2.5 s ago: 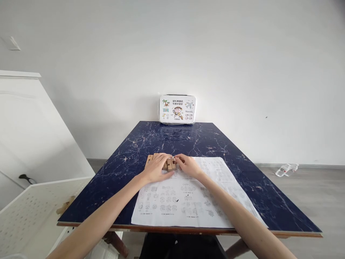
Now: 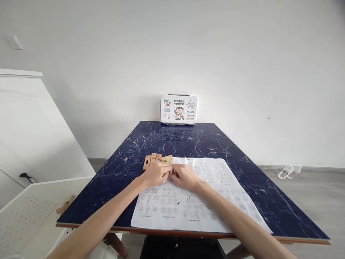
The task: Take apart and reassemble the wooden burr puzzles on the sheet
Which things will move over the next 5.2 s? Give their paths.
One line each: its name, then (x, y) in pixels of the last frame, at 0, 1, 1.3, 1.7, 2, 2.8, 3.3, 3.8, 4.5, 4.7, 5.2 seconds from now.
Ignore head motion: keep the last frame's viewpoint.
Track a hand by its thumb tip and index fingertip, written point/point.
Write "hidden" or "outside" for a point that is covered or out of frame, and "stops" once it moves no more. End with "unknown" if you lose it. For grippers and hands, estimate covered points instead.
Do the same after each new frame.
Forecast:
left hand: (166, 170)/(168, 178) (166, 170)/(168, 178) (167, 170)/(168, 177) (167, 170)/(168, 178) (167, 170)/(168, 177) (167, 170)/(168, 177) (167, 170)/(168, 177) (167, 170)/(168, 177) (164, 164)/(166, 171) (157, 156)/(161, 160) (157, 158)/(156, 156)

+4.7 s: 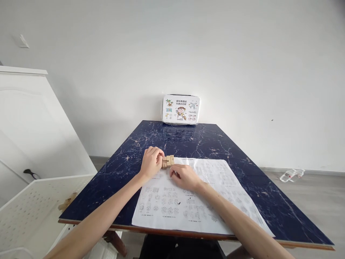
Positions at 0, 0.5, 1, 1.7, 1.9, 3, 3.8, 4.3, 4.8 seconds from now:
left hand: (158, 155)/(162, 159) (158, 157)/(157, 155) (158, 158)/(157, 153) (157, 156)/(162, 155) (156, 154)/(160, 156) (157, 159)/(159, 157) (156, 159)/(158, 155) (158, 158)/(150, 154) (157, 158)/(151, 156)

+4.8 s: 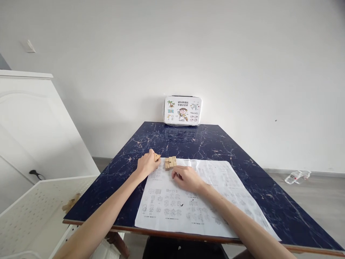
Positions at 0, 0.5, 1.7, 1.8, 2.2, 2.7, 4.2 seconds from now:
wooden slat with closed slot: hidden hidden (172, 172) (178, 174) (177, 181) (179, 189) (179, 189)
wooden slat with notched slot: hidden hidden (167, 163) (167, 174) (166, 175) (169, 173) (168, 151)
wooden slat with side notch: (157, 158) (157, 158) (176, 160) (180, 164) (185, 162) (185, 163) (180, 165)
left hand: (159, 159)/(154, 156) (160, 158)/(153, 157) (178, 164)/(172, 170) (180, 166)/(175, 173) (180, 164)/(182, 175) (178, 158)/(182, 167) (165, 151)/(169, 150)
right hand: (178, 176)/(175, 180) (178, 176)/(174, 180) (177, 161)/(177, 165) (179, 157)/(180, 165) (186, 152)/(187, 161) stops

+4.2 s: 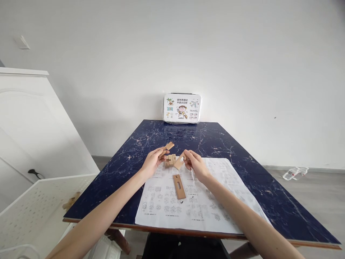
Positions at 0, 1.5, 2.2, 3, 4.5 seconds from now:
wooden slat with closed slot: (179, 186) (179, 187) (178, 184) (181, 153) (178, 160)
wooden slat with notched slot: (167, 149) (170, 152) (171, 152) (174, 155) (172, 158)
wooden slat with side notch: (180, 163) (187, 184) stops
left hand: (164, 149)/(168, 148) (167, 152)/(170, 151) (167, 151)/(170, 151) (170, 154)/(175, 153) (173, 158)/(171, 161)
right hand: (185, 150)/(187, 160) (181, 196)/(172, 176) (182, 199)/(174, 176) (180, 162)/(180, 145) (178, 171)/(177, 149)

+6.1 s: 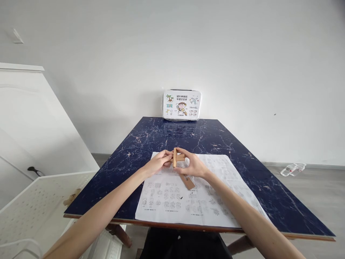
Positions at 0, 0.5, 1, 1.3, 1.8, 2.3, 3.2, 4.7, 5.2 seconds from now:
wooden slat with closed slot: (175, 158) (176, 157) (174, 160) (174, 160) (175, 160) (175, 161) (175, 160) (171, 145) (168, 145)
wooden slat with notched slot: (178, 158) (173, 156) (177, 154) (177, 154) (177, 155) (177, 156) (177, 156) (171, 148) (168, 146)
wooden slat with side notch: (187, 181) (187, 181) (187, 181) (187, 181) (187, 181) (187, 181) (187, 181) (185, 170) (191, 145)
left hand: (174, 155)/(171, 157) (174, 155)/(172, 158) (176, 155)/(181, 160) (176, 155)/(179, 161) (176, 155)/(178, 163) (177, 157)/(179, 162) (177, 157)/(179, 163) (170, 148)/(175, 151) (168, 146)/(170, 151)
right hand: (175, 169)/(174, 148) (176, 168)/(175, 148) (183, 156)/(174, 152) (182, 157)/(173, 152) (181, 160)/(173, 153) (181, 162)/(175, 161) (181, 161)/(173, 156) (178, 164)/(182, 167) (190, 144)/(186, 144)

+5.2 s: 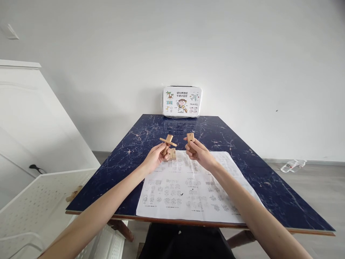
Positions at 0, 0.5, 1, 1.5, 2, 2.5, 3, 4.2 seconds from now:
wooden slat with closed slot: (168, 142) (169, 143) (170, 145) (171, 147) (172, 150) (172, 152) (173, 152) (174, 147)
wooden slat with notched slot: (168, 143) (168, 143) (170, 150) (172, 147) (172, 151) (173, 150) (173, 149) (177, 145)
wooden slat with side notch: (191, 142) (185, 144) (177, 145) (175, 147) (172, 147) (171, 149) (171, 149) (172, 144)
left hand: (168, 143)/(170, 148) (168, 143)/(168, 150) (171, 146)/(170, 154) (172, 147)/(171, 154) (173, 150)/(174, 158) (178, 161)/(179, 157) (178, 159)/(177, 161) (176, 151)/(177, 160)
right hand: (190, 141)/(186, 141) (188, 143)/(184, 145) (186, 146)/(181, 148) (182, 148)/(179, 148) (180, 150)/(179, 152) (180, 152)/(179, 157) (181, 152)/(179, 156) (181, 149)/(179, 153)

